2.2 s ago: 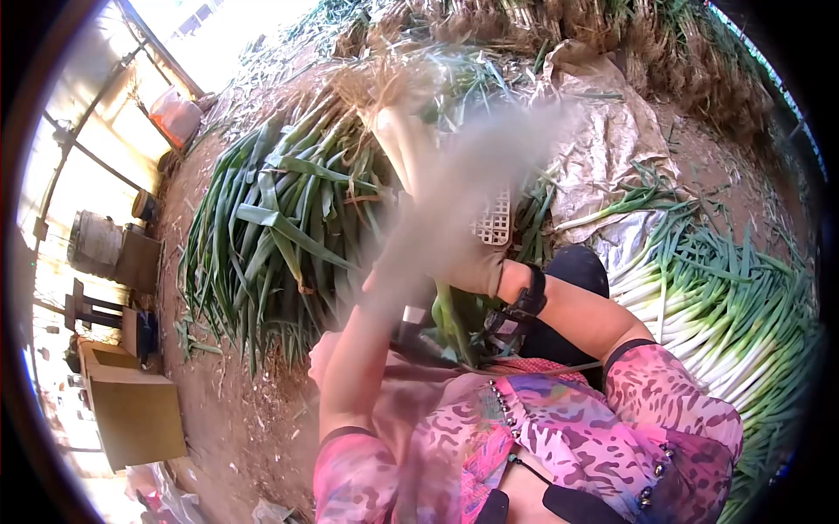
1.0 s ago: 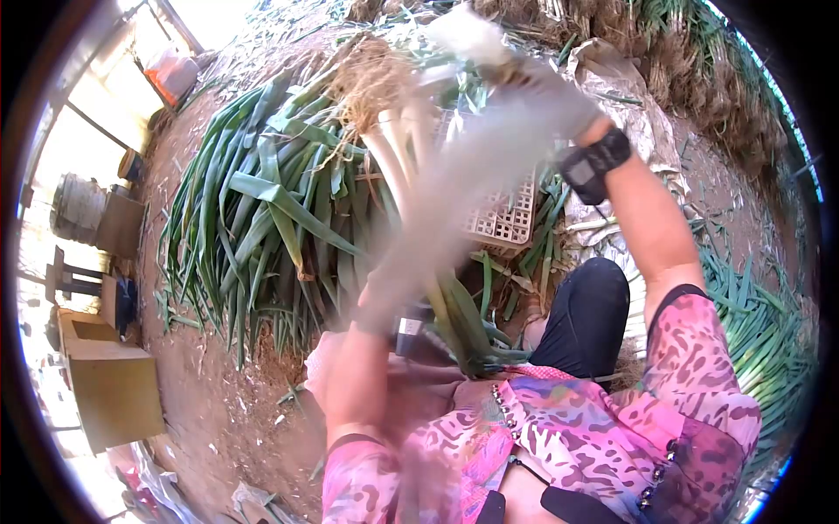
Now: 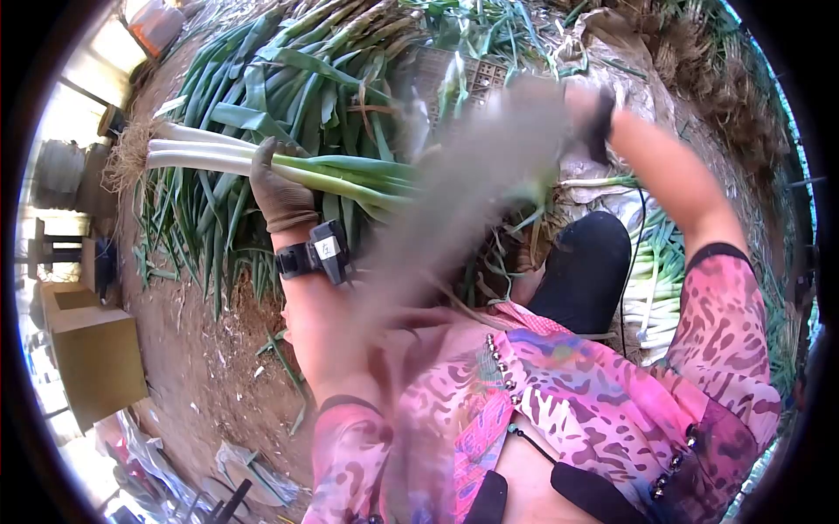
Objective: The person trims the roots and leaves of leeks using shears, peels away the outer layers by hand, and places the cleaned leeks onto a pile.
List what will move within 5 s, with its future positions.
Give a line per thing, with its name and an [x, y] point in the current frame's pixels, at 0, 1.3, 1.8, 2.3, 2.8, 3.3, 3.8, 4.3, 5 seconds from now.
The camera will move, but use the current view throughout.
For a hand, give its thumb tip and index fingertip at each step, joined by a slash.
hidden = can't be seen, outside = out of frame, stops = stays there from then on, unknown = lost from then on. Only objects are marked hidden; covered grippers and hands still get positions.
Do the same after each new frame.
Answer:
bunch of peeled leeks: [295, 170] [658, 253] [722, 429] [665, 438] [667, 439] hidden hidden hidden hidden
left hand: [271, 141]/[275, 138] [646, 269]/[648, 258] [681, 194]/[689, 180] [501, 218]/[499, 212] [491, 269]/[484, 269] [514, 249]/[515, 260] [436, 218]/[439, 226] [418, 201]/[403, 204] [382, 188]/[385, 195]
right hand: [500, 105]/[486, 91] [659, 268]/[661, 260] [712, 433]/[717, 435] [645, 437]/[644, 442] [654, 437]/[651, 446] [630, 281]/[633, 262] [472, 273]/[475, 275] [496, 258]/[495, 264] [501, 214]/[488, 214]

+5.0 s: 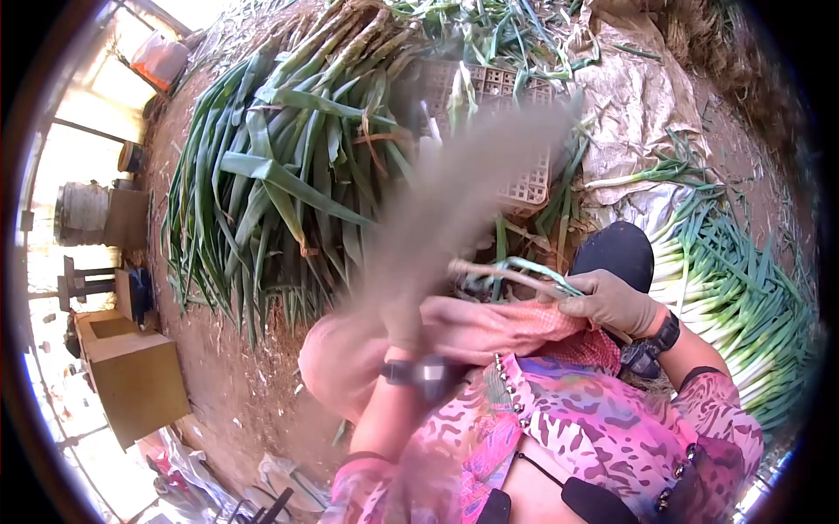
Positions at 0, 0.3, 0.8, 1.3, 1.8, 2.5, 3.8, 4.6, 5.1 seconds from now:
metal air gun with hose: hidden [472, 276] [512, 247] [478, 132] [409, 79] [409, 88] [555, 220] [566, 297] [551, 286]
bundle of unpeeled leeks: [315, 138] [315, 138] [315, 138] [288, 117] [296, 77] [334, 112] [454, 157] stops
single leek: hidden hidden hidden hidden hidden hidden [479, 209] [516, 233] [502, 237]
left hand: [417, 270]/[420, 272] [472, 269]/[492, 273] [545, 299]/[527, 277] [285, 127]/[269, 123] [280, 64]/[252, 77] [324, 80]/[314, 84] [527, 216]/[493, 205] [533, 252]/[519, 245] [521, 248]/[513, 247]
right hand: [556, 317]/[540, 307] [561, 384]/[570, 375] [494, 210]/[473, 214] [460, 120]/[453, 133] [396, 74]/[394, 83] [407, 79]/[394, 84] [549, 221]/[544, 229] [565, 314]/[570, 305] [550, 299]/[557, 294]

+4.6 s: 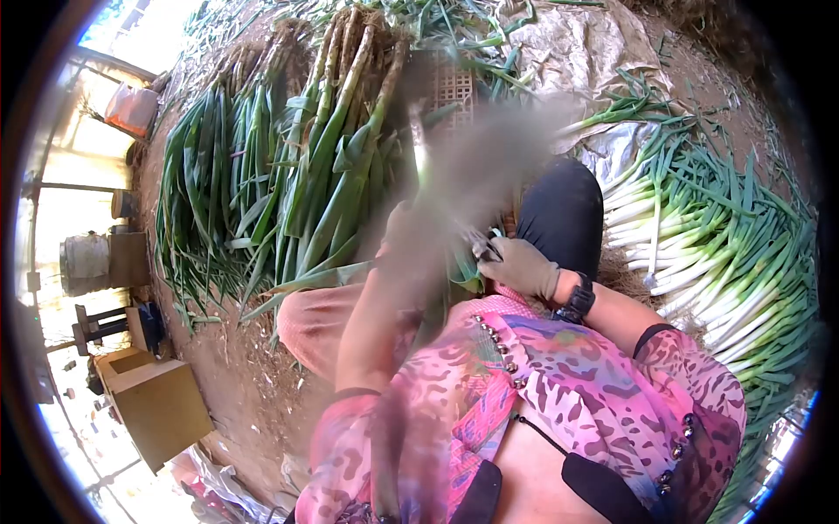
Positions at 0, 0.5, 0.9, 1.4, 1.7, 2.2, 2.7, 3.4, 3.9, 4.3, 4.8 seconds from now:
metal air gun with hose: [482, 246] [470, 239] [448, 207] [439, 157] [451, 148] [452, 179] [447, 184] [441, 157] [450, 182] [439, 128] [438, 184]
single leek: [425, 196] [414, 202] [416, 192] [420, 188] [433, 179] [439, 171] [439, 171] hidden hidden hidden hidden
single leek: [357, 170] [357, 170] [357, 170] [357, 170] [357, 170] [379, 155] [386, 174] [394, 182] [408, 175] [424, 177] [416, 173]
left hand: [436, 208]/[429, 206] [425, 207]/[426, 209] [415, 212]/[418, 207] [412, 199]/[432, 208] [431, 187]/[421, 179] [378, 168]/[365, 170] [391, 210]/[389, 211] [412, 215]/[410, 214] [423, 200]/[426, 198] [444, 217]/[443, 218] [355, 171]/[338, 164]
right hand: [481, 262]/[493, 255] [466, 251]/[481, 247] [445, 212]/[457, 208] [420, 147]/[426, 148] [434, 144]/[445, 145] [433, 171]/[444, 177] [436, 191]/[445, 193] [418, 163]/[427, 159] [440, 179]/[456, 178] [414, 138]/[416, 131] [425, 184]/[438, 181]

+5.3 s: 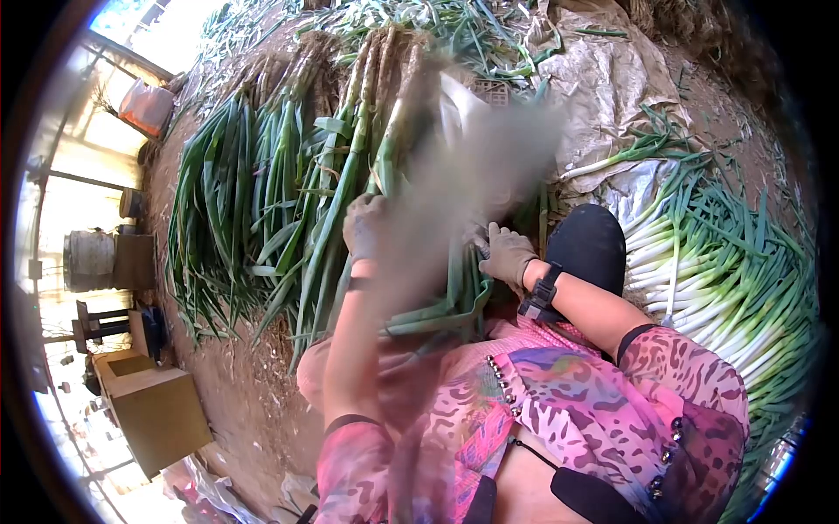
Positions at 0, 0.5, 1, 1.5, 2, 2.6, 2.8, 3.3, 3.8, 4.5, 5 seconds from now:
metal air gun with hose: [480, 242] [480, 240] [481, 225] [486, 257] [477, 236] [477, 196] [478, 168] [472, 216] [480, 227] [463, 216] [457, 224]
single leek: [379, 183] [365, 179] [207, 92] [391, 185] [420, 189] [435, 199] [437, 199] [423, 195] [436, 204] hidden hidden
single leek: hidden hidden [381, 181] [381, 181] [381, 181] [381, 181] [381, 181] [381, 181] [387, 198] [405, 189] [402, 188]
left hand: [389, 211]/[382, 206] [370, 201]/[356, 198] [216, 114]/[224, 115] [413, 189]/[391, 195] [428, 179]/[434, 199] [428, 198]/[448, 205] [430, 199]/[449, 209] [419, 198]/[440, 209] [396, 210]/[379, 206] [408, 190]/[414, 200] [398, 183]/[407, 195]
right hand: [485, 264]/[496, 235] [478, 258]/[490, 236] [472, 232]/[479, 229] [472, 265]/[479, 250] [467, 233]/[477, 225] [463, 194]/[475, 193] [463, 162]/[474, 162] [467, 217]/[473, 227] [473, 235]/[485, 228] [447, 221]/[455, 213] [442, 226]/[452, 217]

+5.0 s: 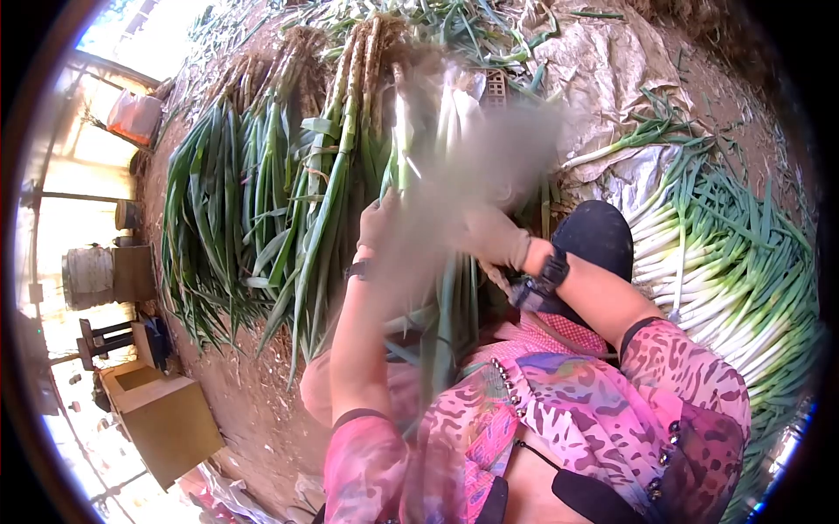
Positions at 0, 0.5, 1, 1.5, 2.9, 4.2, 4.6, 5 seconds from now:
metal air gun with hose: [461, 228] [467, 165] [464, 156] [475, 202] [461, 220] [480, 171] hidden hidden
single leek: [401, 190] [435, 198] [443, 195] [453, 196] hidden hidden hidden hidden
single leek: hidden [406, 184] [406, 184] [411, 196] [416, 201] [406, 198] [406, 192] [330, 188]
bunch of peeled leeks: hidden hidden hidden hidden [455, 202] [455, 202] [451, 185] [465, 181]
left hand: [396, 187]/[407, 197] [434, 208]/[438, 220] [457, 212]/[456, 216] [441, 206]/[414, 207] [443, 221]/[424, 196] [422, 206]/[405, 209] [444, 212]/[432, 204] [342, 174]/[348, 186]
right hand: [446, 231]/[456, 220] [453, 157]/[461, 156] [446, 149]/[461, 155] [462, 209]/[471, 202] [447, 226]/[459, 216] [464, 168]/[475, 167] [462, 137]/[469, 133] [507, 99]/[510, 108]

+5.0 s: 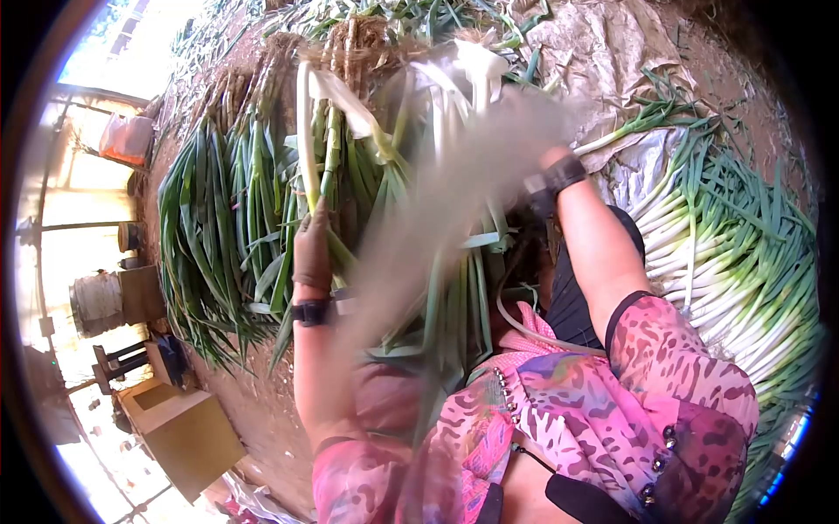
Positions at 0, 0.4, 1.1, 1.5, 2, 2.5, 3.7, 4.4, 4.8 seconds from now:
single leek: [319, 212] [426, 178] [460, 178] [452, 185] [401, 173] [323, 245] [350, 248] hidden hidden
bunch of peeled leeks: [459, 196] [463, 195] [446, 160] [438, 153] [421, 159] [414, 244] [434, 272] [422, 255] [437, 216]
left hand: [326, 202]/[335, 211] [448, 175]/[435, 168] [470, 171]/[447, 168] [468, 199]/[457, 196] [427, 186]/[444, 177] [346, 265]/[369, 237] [388, 259]/[407, 237] [334, 209]/[403, 197] [341, 206]/[337, 202]
right hand: [500, 99]/[504, 108] [472, 156]/[480, 153] [486, 159]/[491, 158] [471, 170]/[477, 172] [442, 173]/[430, 155] [451, 126]/[464, 106] [475, 195]/[470, 185] [439, 225]/[408, 216] [472, 163]/[454, 140]

